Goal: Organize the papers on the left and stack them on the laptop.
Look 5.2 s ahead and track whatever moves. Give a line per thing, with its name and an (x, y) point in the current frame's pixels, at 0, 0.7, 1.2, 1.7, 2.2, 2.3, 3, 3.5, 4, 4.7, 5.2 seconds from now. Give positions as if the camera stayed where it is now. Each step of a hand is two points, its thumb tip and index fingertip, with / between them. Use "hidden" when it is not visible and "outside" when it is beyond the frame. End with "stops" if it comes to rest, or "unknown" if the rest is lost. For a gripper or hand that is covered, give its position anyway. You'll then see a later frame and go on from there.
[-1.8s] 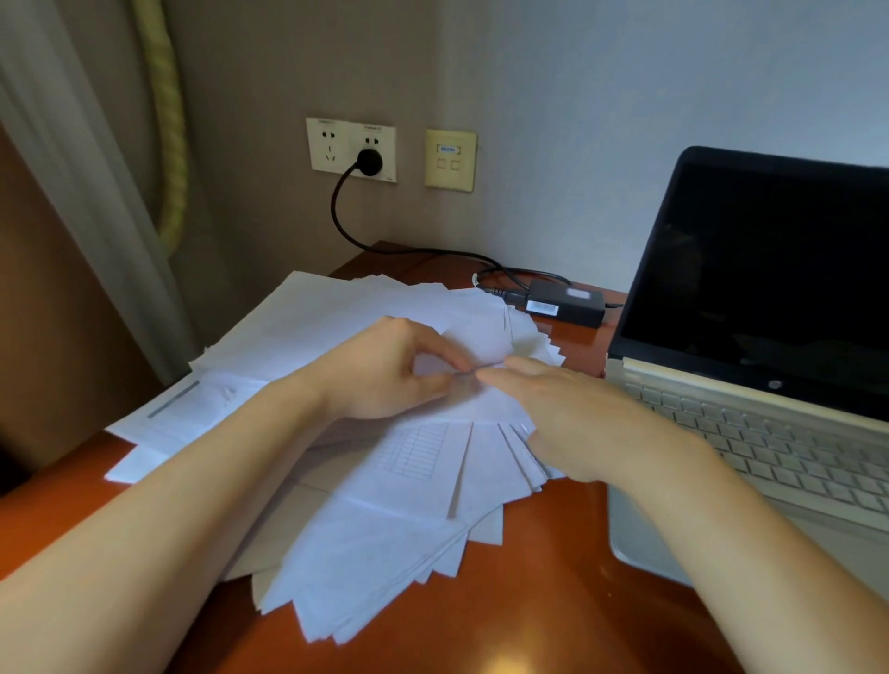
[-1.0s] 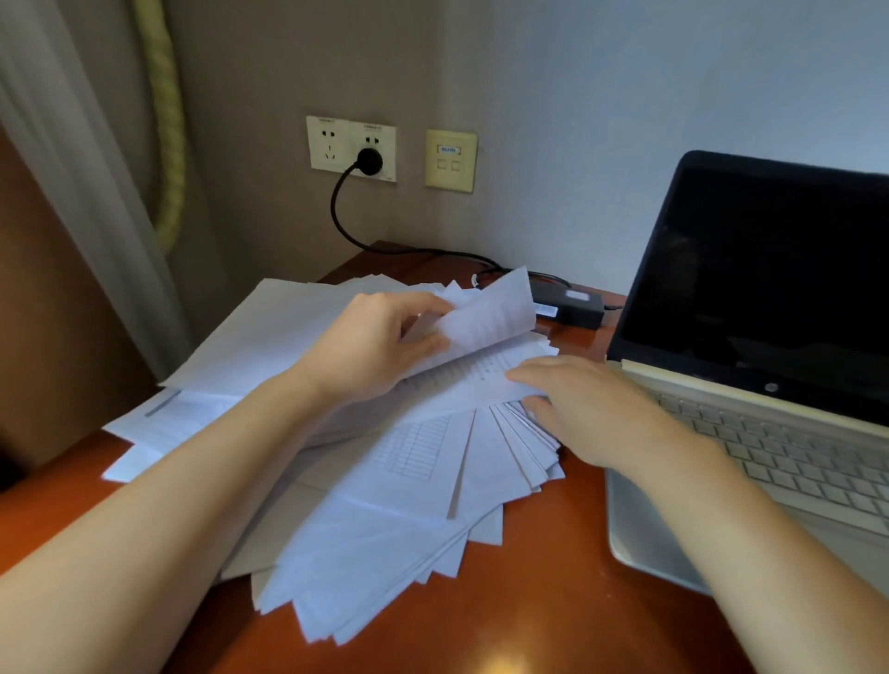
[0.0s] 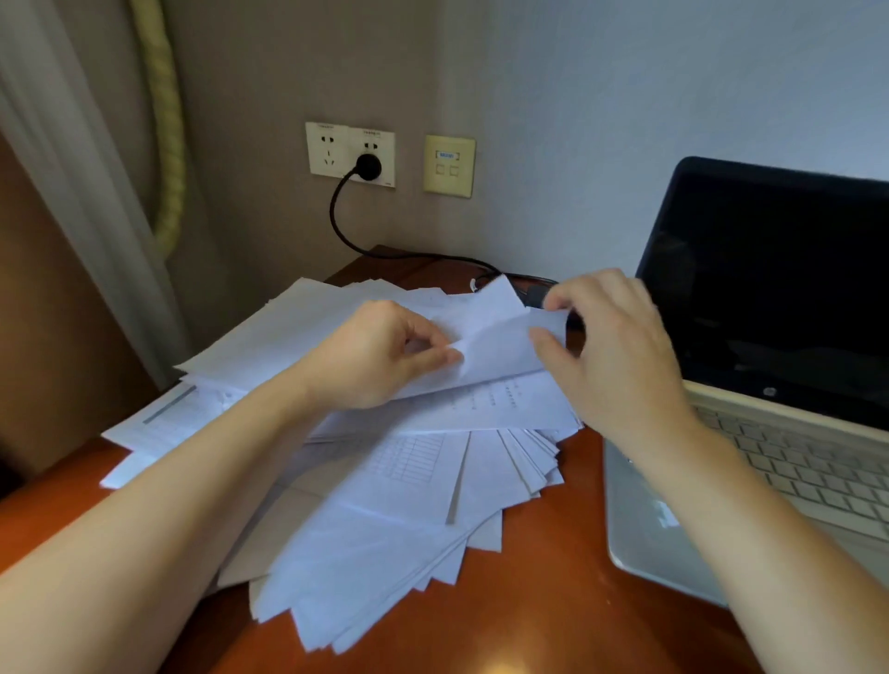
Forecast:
blank white paper sheets: (375, 333) (504, 302) (505, 240) (513, 243) (548, 260) (597, 299) (831, 561) (868, 526) stops
paper sheets with printed text: hidden hidden hidden hidden hidden hidden (431, 378) (431, 378) (365, 368) (394, 363) (372, 361)
left hand: (456, 354)/(446, 374) (420, 294)/(413, 234) (401, 270)/(418, 278) (414, 263)/(409, 242) (441, 240)/(464, 230) (500, 259)/(528, 264) (789, 489)/(746, 494) (549, 403)/(491, 370) (465, 409)/(463, 388) (423, 359)/(405, 346) (452, 416)/(458, 396)
right hand: (539, 325)/(544, 315) (548, 321)/(540, 293) (579, 288)/(578, 264) (568, 288)/(595, 248) (662, 259)/(661, 221) (738, 291)/(730, 260) outside (715, 471)/(702, 449) (533, 438)/(515, 371) (535, 421)/(527, 390) (542, 432)/(517, 379)

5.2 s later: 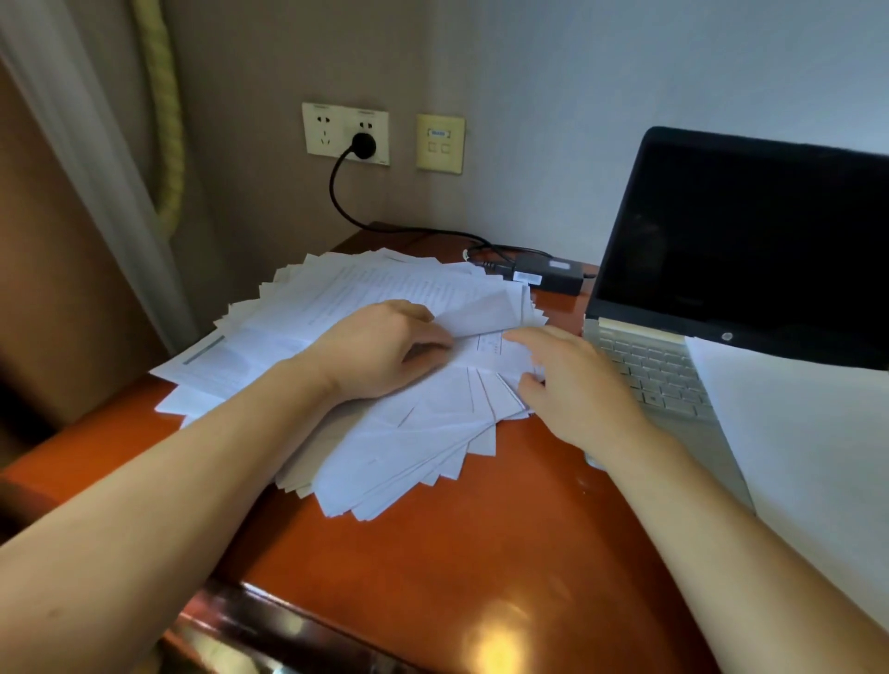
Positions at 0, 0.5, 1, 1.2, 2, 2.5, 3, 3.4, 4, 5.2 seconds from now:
paper sheets with printed text: (382, 302) (384, 305) (387, 299) (384, 298) (383, 295) (374, 298) (397, 306) (499, 278) (523, 291) (548, 235)
left hand: (450, 357)/(455, 343) (437, 338)/(454, 336) (419, 311)/(429, 306) (422, 306)/(419, 302) (423, 309)/(425, 310) (430, 321)/(438, 217) (444, 321)/(442, 337) (538, 267)/(535, 295) (437, 237)/(417, 253) (473, 212)/(477, 183)
right hand: (529, 369)/(506, 326) (531, 359)/(508, 311) (519, 371)/(517, 295) (525, 366)/(509, 289) (504, 333)/(516, 303) (431, 385)/(426, 378) (518, 304)/(512, 329) (504, 314)/(517, 278) (602, 295)/(640, 217) (606, 258)/(621, 226)

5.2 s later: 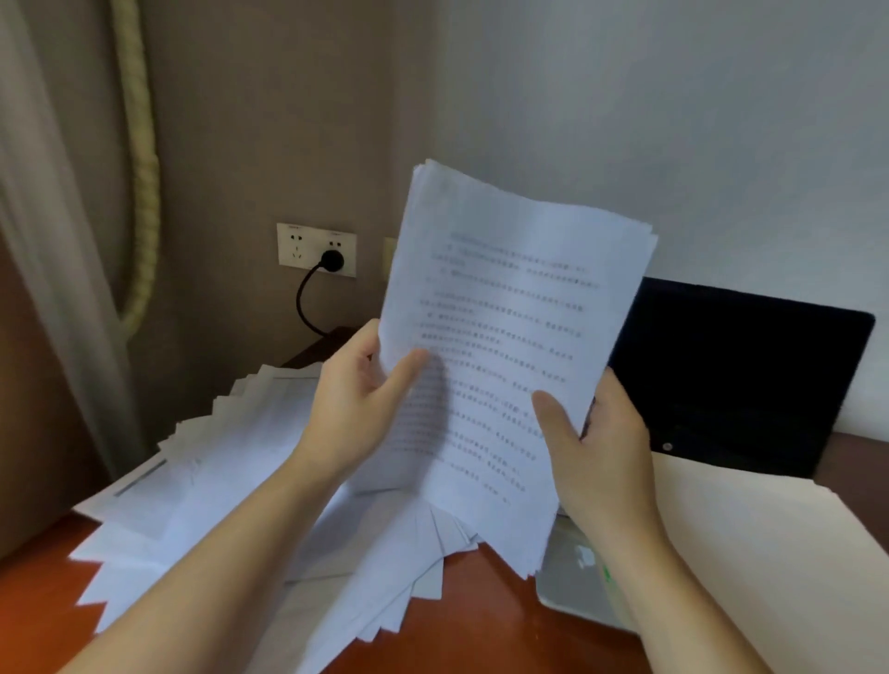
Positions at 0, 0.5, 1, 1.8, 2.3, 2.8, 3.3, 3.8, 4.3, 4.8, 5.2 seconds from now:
paper sheets with printed text: (493, 361) (568, 441) outside (653, 546) stops
paper sheets with printed table: (271, 431) (271, 431) (271, 431) (271, 431) (271, 431) (332, 450) (354, 448) (361, 464) (374, 462) (371, 454) (375, 433)
left hand: (421, 350)/(424, 323) (460, 369)/(479, 364) (698, 497)/(693, 544) (662, 496)/(623, 507) (421, 515)/(399, 456) (439, 448)/(405, 446) (373, 439)/(395, 430) (423, 529)/(445, 464) (427, 519)/(443, 465) (388, 432)/(373, 452) (386, 407)/(370, 437)
right hand: (540, 394)/(549, 369) (635, 423)/(627, 386) outside (856, 571)/(846, 541) (467, 531)/(444, 511) (452, 492)/(414, 432) (420, 510)/(389, 482) (436, 507)/(421, 450) (463, 479)/(427, 452) (465, 501)/(455, 495) (463, 463)/(471, 469)

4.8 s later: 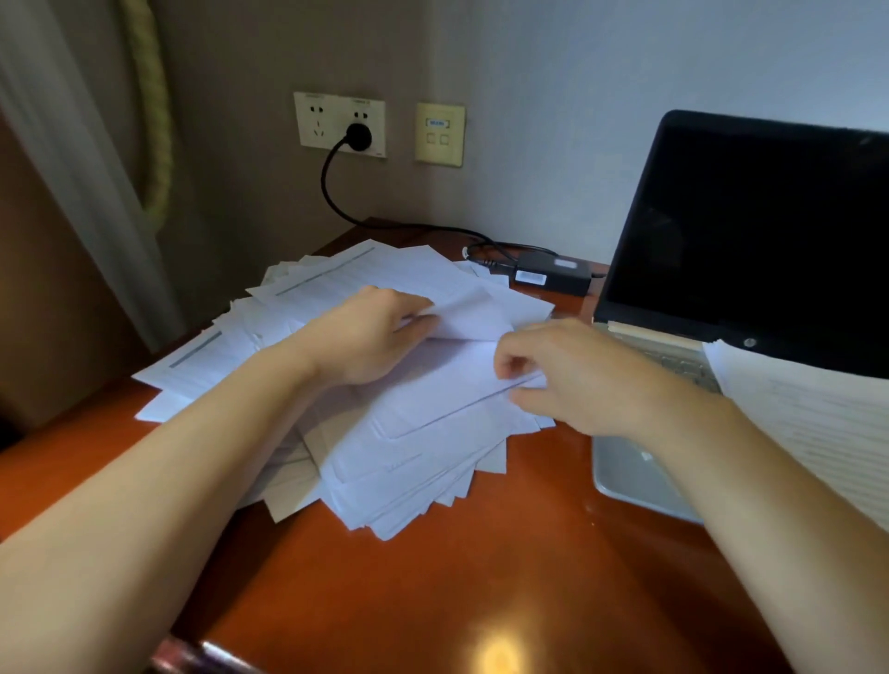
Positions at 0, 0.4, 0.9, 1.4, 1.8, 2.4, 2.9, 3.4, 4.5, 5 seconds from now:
paper sheets with printed table: (410, 333) (414, 310) (429, 306) (437, 300) (434, 302) (435, 300) (431, 303) (435, 310) (440, 306) (461, 301)
left hand: (427, 316)/(411, 337) (425, 285)/(407, 320) (421, 278)/(435, 232) (429, 274)/(434, 305) (435, 292)/(415, 321) (405, 282)/(438, 284) (435, 298)/(414, 323) (438, 296)/(428, 309) (378, 278)/(414, 267) unknown
right hand: (513, 389)/(502, 381) (512, 349)/(520, 357) (526, 340)/(565, 377) (530, 309)/(522, 333) (498, 385)/(509, 342) (487, 347)/(510, 371) (490, 360)/(517, 334) (484, 372)/(479, 381) (601, 246)/(584, 305) (541, 301)/(554, 349)

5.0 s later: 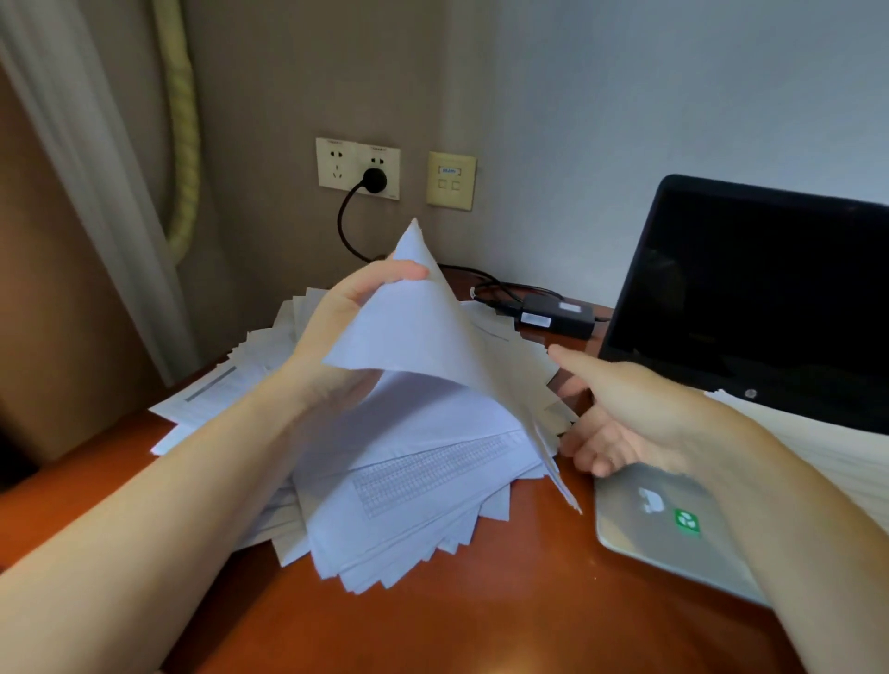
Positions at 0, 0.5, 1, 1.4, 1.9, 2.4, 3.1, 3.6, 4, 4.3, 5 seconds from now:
paper sheets with printed table: (469, 350) (490, 344) (515, 232) (514, 252) outside outside (866, 559) stops
white printed document sheets: hidden hidden hidden hidden (390, 366) (390, 366) (390, 366) (393, 362) (438, 355) (449, 356) (449, 353)
right hand: (545, 350)/(557, 395) (554, 362)/(555, 345) (596, 271)/(620, 220) (584, 290)/(596, 248) outside outside (802, 478)/(789, 459) (478, 443)/(460, 415) (560, 388)/(552, 391) (564, 355)/(549, 393) (526, 416)/(527, 374)

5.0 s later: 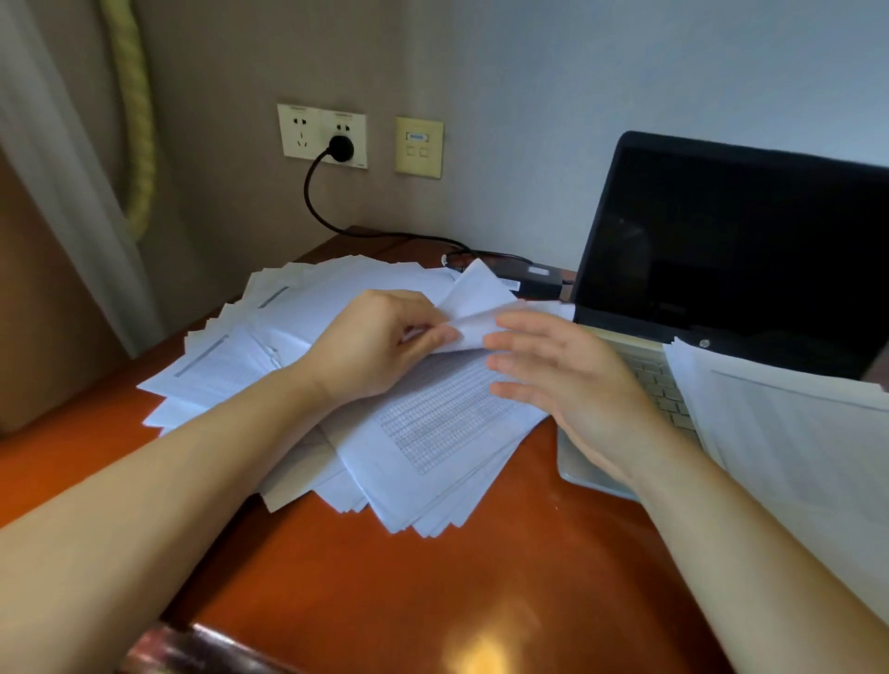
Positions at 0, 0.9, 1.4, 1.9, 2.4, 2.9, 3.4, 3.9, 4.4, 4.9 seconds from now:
white printed document sheets: (417, 308) (408, 329) (410, 323) (409, 327) (416, 327) (412, 329) (415, 329) (420, 327) (437, 310) (444, 329)
left hand: (457, 331)/(447, 335) (402, 328)/(432, 336) (422, 312)/(424, 343) (424, 331)/(413, 337) (412, 314)/(403, 334) (421, 319)/(411, 335) (422, 319)/(414, 332) (419, 310)/(423, 324) (416, 322)/(429, 297) (437, 323)/(467, 311)
right hand: (490, 363)/(492, 324) (414, 463)/(406, 390) (505, 352)/(524, 397) (406, 496)/(410, 417) (460, 391)/(458, 409) (470, 392)/(491, 423) (480, 375)/(476, 383) (526, 328)/(510, 344) (533, 317)/(548, 307) (496, 369)/(482, 349)

